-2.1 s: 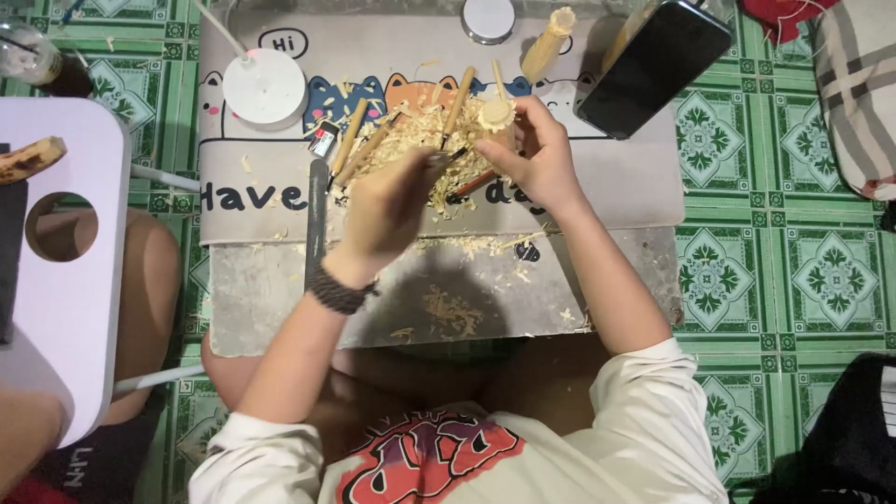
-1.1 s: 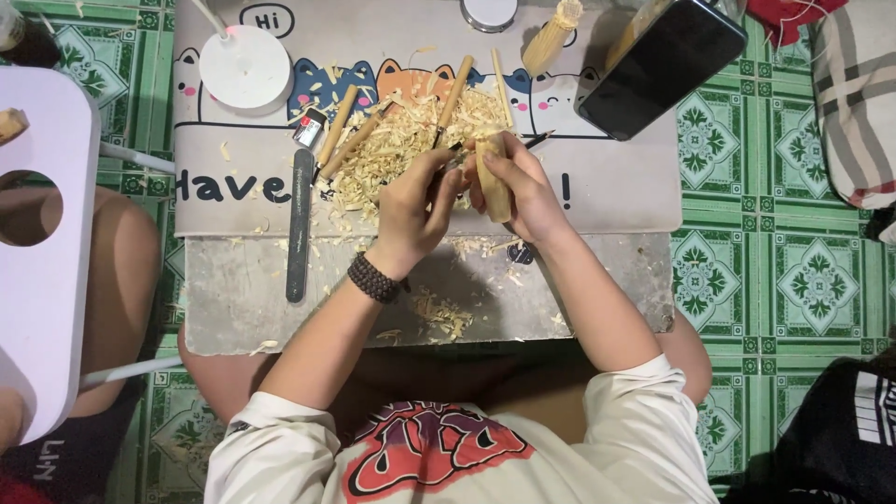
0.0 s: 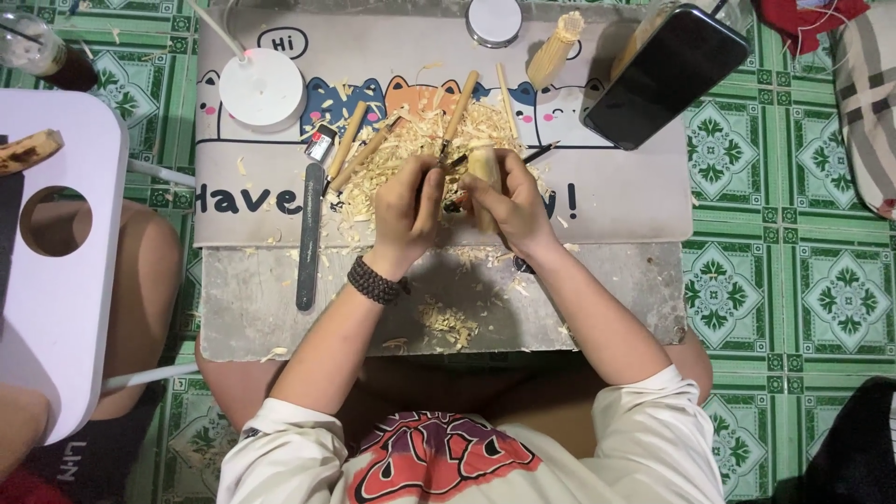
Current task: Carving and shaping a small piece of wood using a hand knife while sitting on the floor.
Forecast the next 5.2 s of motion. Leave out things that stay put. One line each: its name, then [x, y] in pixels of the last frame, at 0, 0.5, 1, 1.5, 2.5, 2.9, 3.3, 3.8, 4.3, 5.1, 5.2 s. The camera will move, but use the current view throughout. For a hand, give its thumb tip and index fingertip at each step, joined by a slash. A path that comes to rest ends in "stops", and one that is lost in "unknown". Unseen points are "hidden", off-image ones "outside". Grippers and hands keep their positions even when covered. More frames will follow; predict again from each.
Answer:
small carved wooden piece: [484, 185] [478, 186] [470, 191] [469, 195] [474, 202] [469, 199] [471, 198] [468, 191] [477, 185] [468, 196] [466, 198]
black-handled carving knife: [433, 178] [432, 179] [417, 178] [422, 179] [431, 190] [428, 193] [428, 192] [426, 189] [402, 185] [415, 231] [413, 230]
left hand: [435, 173]/[447, 169] [451, 176]/[444, 158] [445, 175]/[438, 177] [443, 177]/[436, 178] [451, 188]/[436, 191] [455, 193]/[436, 191] [444, 186]/[436, 192] [447, 180]/[432, 196] [409, 170]/[416, 152] [452, 203]/[458, 192] [458, 208]/[461, 199]
right hand: [464, 178]/[474, 158] [463, 195]/[473, 173] [449, 203]/[464, 178] [457, 214]/[465, 184] [455, 205]/[464, 179] [458, 201]/[465, 176] [469, 200]/[464, 173] [468, 194]/[459, 169] [452, 201]/[480, 164] [471, 214]/[449, 177] [476, 212]/[456, 175]

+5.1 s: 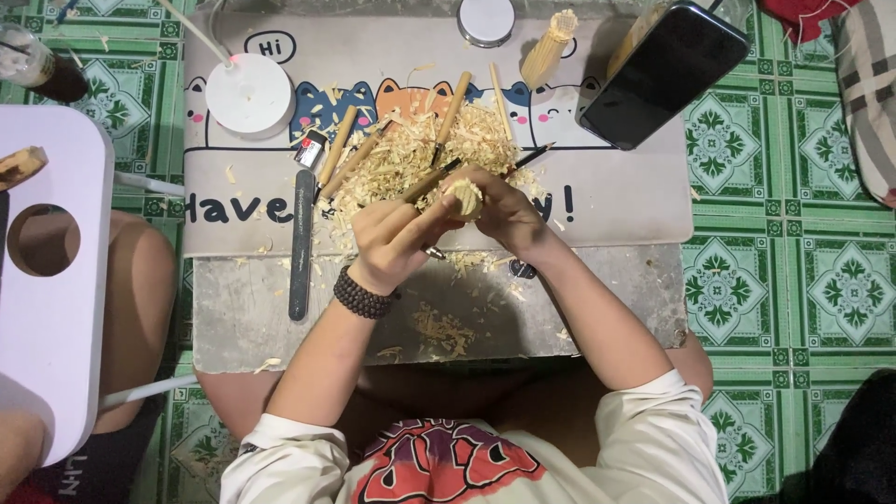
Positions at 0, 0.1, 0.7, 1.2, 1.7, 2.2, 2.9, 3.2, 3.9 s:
black-handled carving knife: [410, 238] [407, 237] [408, 243] [413, 212] [423, 197] [435, 197] [439, 202] [440, 204] [442, 210]
left hand: [448, 207]/[452, 196] [454, 212]/[455, 205] [442, 212]/[451, 205] [442, 208]/[420, 171] [446, 187]/[439, 184] [447, 189]/[443, 192] [447, 197]/[445, 204] [443, 205]/[447, 207] [447, 212]/[451, 210]
right hand: [468, 217]/[444, 180] [474, 215]/[452, 176] [471, 225]/[443, 181] [471, 190]/[445, 174] [468, 194]/[463, 188] [463, 188]/[463, 191] [455, 181]/[463, 185] [454, 184]/[462, 190] [461, 184]/[469, 206]

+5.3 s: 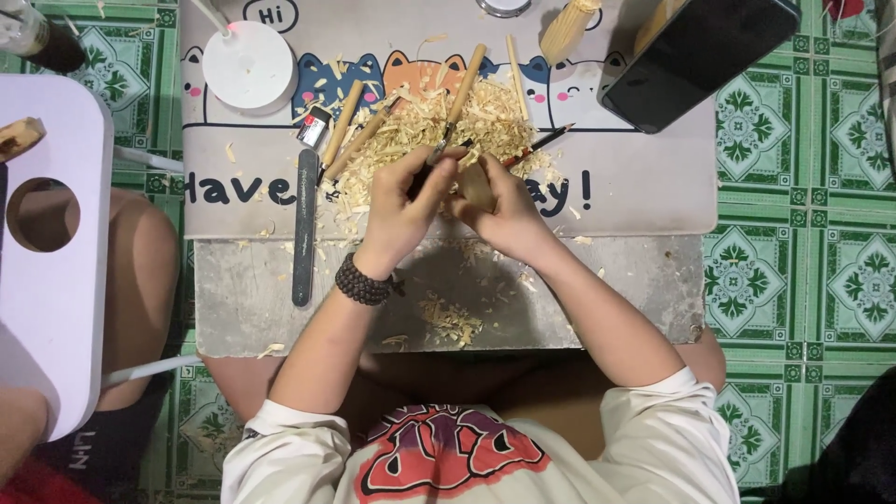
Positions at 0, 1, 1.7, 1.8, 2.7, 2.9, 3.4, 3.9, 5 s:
small carved wooden piece: [473, 181] [498, 166] [506, 185] [505, 189] [509, 182] [499, 187] [498, 188] [510, 188] [501, 187]
black-handled carving knife: [424, 172] [441, 218] [450, 197] [448, 196] [455, 197] [448, 200] [451, 213] [457, 209] [442, 201]
left hand: [455, 162]/[464, 167] [461, 189]/[478, 167] [490, 201]/[492, 201] [491, 204]/[492, 202] [479, 197]/[490, 199] [493, 208]/[488, 201] [502, 220]/[492, 219] [482, 208]/[493, 216] [472, 191]/[480, 191]
right hand: [456, 207]/[462, 178] [467, 179]/[485, 145] [472, 179]/[494, 165] [466, 181]/[491, 166] [474, 180]/[498, 148] [479, 176]/[497, 149] [477, 174]/[503, 155] [475, 176]/[498, 156] [489, 176]/[479, 152]

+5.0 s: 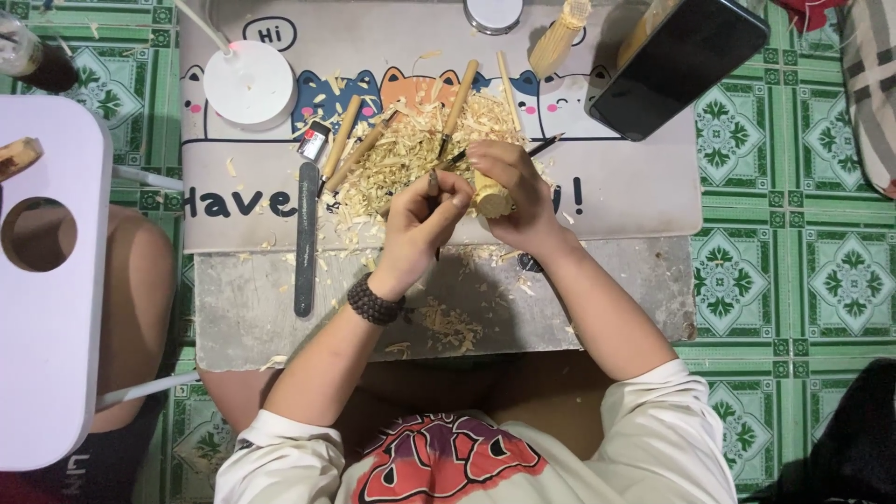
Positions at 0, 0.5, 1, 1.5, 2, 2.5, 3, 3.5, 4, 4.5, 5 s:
black-handled carving knife: [434, 207] [433, 210] [424, 188] [430, 199] [433, 202] [432, 206] [431, 203] [433, 207] [431, 218] stops
left hand: [463, 197]/[471, 197] [467, 197]/[470, 200] [421, 175]/[455, 163] [459, 189]/[466, 174] [464, 194]/[460, 185] [460, 195]/[459, 188] [459, 193]/[457, 185] [458, 194]/[459, 186] [459, 199]/[464, 183] stops
right hand: [478, 183]/[469, 159] [469, 188]/[464, 168] [471, 194]/[482, 158] [502, 199]/[495, 152] [496, 189]/[470, 160] [491, 195]/[467, 159] [491, 192]/[469, 159] [476, 198]/[476, 168] [473, 195]/[470, 178] [475, 190]/[470, 168] [471, 188]/[469, 192]

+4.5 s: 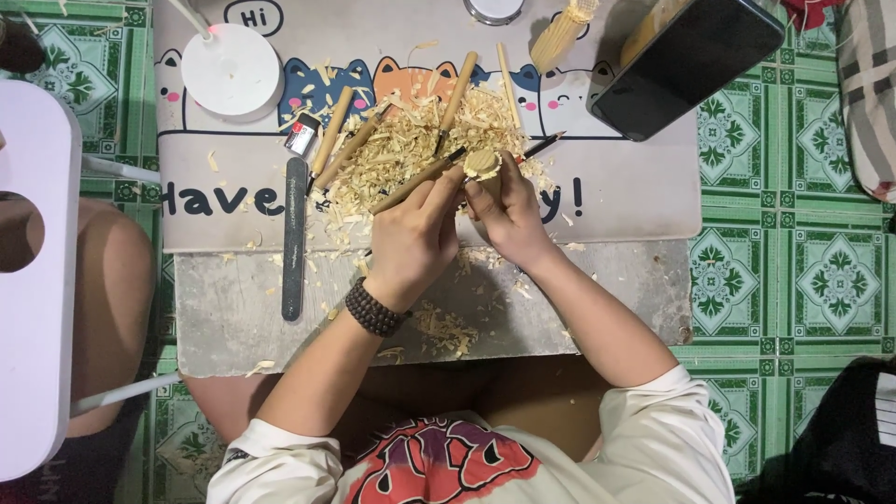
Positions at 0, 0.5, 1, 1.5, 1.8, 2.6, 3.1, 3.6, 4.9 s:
left hand: [455, 195]/[465, 176] [454, 198]/[467, 175] [450, 198]/[465, 172] [453, 197]/[466, 173] [455, 198]/[468, 170] [454, 193]/[462, 175] [455, 194]/[459, 187] [458, 202]/[458, 194] [437, 193]/[450, 183]
right hand: [474, 184]/[469, 161] [471, 183]/[468, 186] [470, 181]/[468, 197] [469, 182]/[471, 207] [473, 179]/[472, 211] [464, 188]/[463, 182] [469, 189]/[463, 161] [482, 199]/[464, 159] [454, 205]/[465, 179]

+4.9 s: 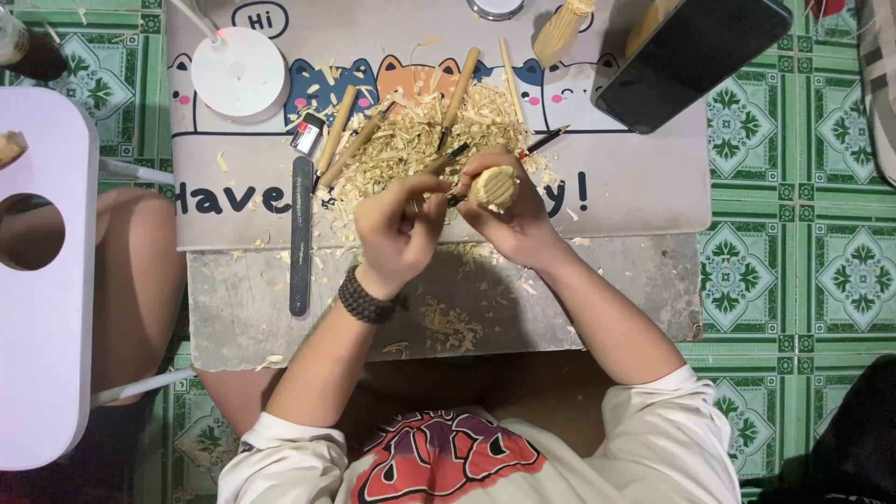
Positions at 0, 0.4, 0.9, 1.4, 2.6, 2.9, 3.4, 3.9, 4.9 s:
small carved wooden piece: [494, 186] [488, 187] [492, 187] [496, 183] [487, 168] [489, 173] [495, 180] [493, 177] [522, 160]
black-handled carving knife: [426, 204] [433, 200] [436, 197] [436, 199] [411, 182] [429, 188] [439, 195] [441, 199] [431, 195]
left hand: [439, 193]/[451, 184] [470, 193]/[475, 202] [475, 191]/[478, 200] [471, 206]/[477, 204] [439, 167]/[441, 163] [476, 193]/[470, 188] [476, 199]/[482, 194] [488, 210]/[481, 200] [467, 187]/[473, 187]
right hand: [457, 205]/[467, 178] [464, 193]/[470, 171] [462, 193]/[472, 170] [460, 194]/[474, 170] [462, 189]/[464, 154] [457, 187]/[464, 152] [466, 182]/[477, 153] [484, 176]/[486, 138] [485, 144]/[515, 124]

